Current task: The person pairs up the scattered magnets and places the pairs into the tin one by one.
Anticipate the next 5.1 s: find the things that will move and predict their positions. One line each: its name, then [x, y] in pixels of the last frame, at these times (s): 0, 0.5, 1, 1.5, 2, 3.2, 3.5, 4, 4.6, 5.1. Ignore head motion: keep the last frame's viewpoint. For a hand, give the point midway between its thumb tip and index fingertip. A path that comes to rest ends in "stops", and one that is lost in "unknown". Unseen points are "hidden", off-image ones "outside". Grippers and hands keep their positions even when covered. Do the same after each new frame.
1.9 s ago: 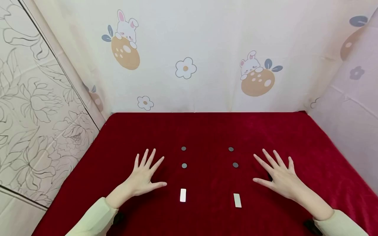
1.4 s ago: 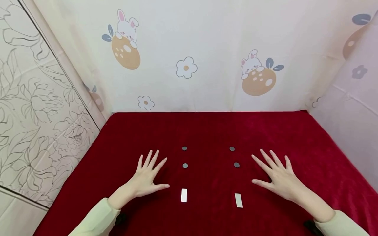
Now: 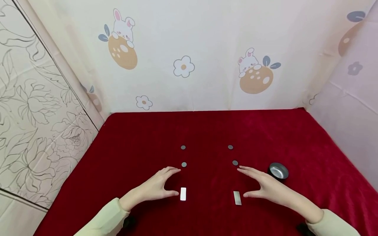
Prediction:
silver rectangular magnet: [183, 194] [183, 194] [183, 194] [183, 194] [184, 195] [196, 195] [198, 195] [201, 195] [205, 197] [205, 197]
silver rectangular magnet: [237, 198] [237, 198] [237, 198] [237, 198] [236, 198] [224, 196] [220, 195] [217, 195] [210, 197] [210, 198]
left hand: [185, 182] [187, 189] [189, 196] [190, 197] [190, 198] [201, 198] [203, 198] [206, 199] [209, 200] [210, 200]
right hand: [247, 184] [243, 193] [243, 200] [244, 201] [245, 201] [232, 198] [228, 198] [224, 198] [220, 201] [219, 200]

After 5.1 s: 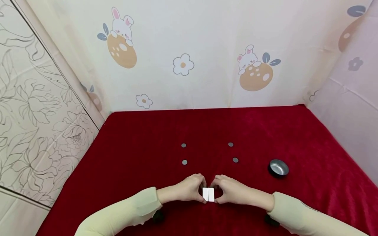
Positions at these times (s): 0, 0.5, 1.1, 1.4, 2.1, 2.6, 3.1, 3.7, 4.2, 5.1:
silver rectangular magnet: [206, 194] [206, 194] [208, 192] [207, 192] [217, 176] [230, 170] [241, 167] [255, 165] [262, 166] [271, 167]
silver rectangular magnet: [211, 195] [211, 195] [213, 193] [213, 193] [223, 178] [235, 171] [247, 168] [261, 165] [269, 167] [277, 168]
left hand: [211, 197] [211, 197] [213, 198] [213, 194] [223, 178] [235, 171] [247, 167] [261, 165] [269, 166] [278, 166]
right hand: [220, 197] [220, 198] [220, 197] [222, 194] [251, 177] [268, 169] [280, 168] [287, 167] stops

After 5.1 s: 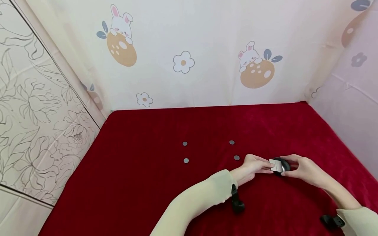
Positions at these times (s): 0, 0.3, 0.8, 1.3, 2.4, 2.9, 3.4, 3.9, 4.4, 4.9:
left hand: [280, 164] [280, 163] [281, 162] [280, 165] [279, 165] [265, 167] [242, 163] [222, 163] [204, 160] [196, 161]
right hand: [288, 167] [287, 167] [288, 166] [288, 166] [287, 166] [282, 161] [269, 158] [255, 157] [247, 158] [243, 158]

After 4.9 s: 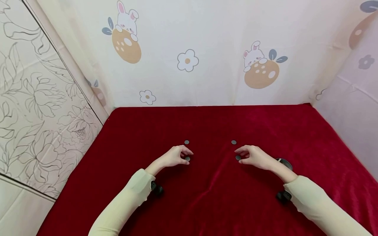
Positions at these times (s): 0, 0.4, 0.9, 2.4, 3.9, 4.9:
round grey magnet: [187, 159] [187, 159] [188, 159] [205, 159] [210, 160] [214, 160]
round grey magnet: [238, 158] [238, 158] [238, 158] [222, 159] [215, 160] [216, 162]
left hand: [197, 159] [195, 161] [195, 161] [212, 162] [218, 162] [223, 164]
right hand: [245, 158] [244, 158] [244, 159] [227, 161] [224, 161] [265, 165]

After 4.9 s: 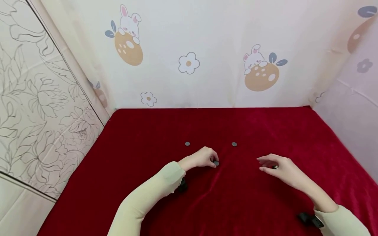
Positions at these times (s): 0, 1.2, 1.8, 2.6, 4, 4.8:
round grey magnet: [215, 162] [227, 159] [242, 158] [262, 160] [283, 164] hidden
round grey magnet: [217, 163] [229, 160] [245, 159] [264, 162] [286, 166] hidden
left hand: [223, 165] [235, 163] [252, 162] [271, 164] [293, 168] [284, 167]
right hand: [266, 166] [292, 167] stops

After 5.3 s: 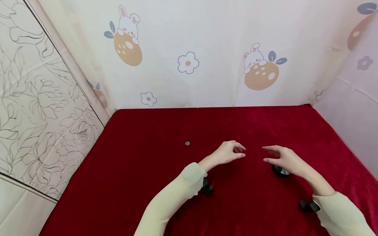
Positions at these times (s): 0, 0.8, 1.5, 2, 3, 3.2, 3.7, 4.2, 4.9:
round grey magnet: [187, 143] [187, 143] [188, 143] [188, 143] [194, 142] [196, 143] [201, 143] [205, 145] [210, 145]
round grey magnet: [234, 143] [234, 143] [234, 143] [234, 143] [230, 143] [228, 143] [224, 143] [220, 144] [216, 145]
left hand: [252, 153] [208, 143] [195, 143] [195, 144] [202, 145] [204, 145] [209, 146] [213, 147] [217, 147]
right hand: [271, 155] [245, 145] [240, 143] [240, 145] [236, 145] [234, 145] [230, 145] [226, 146] [221, 146]

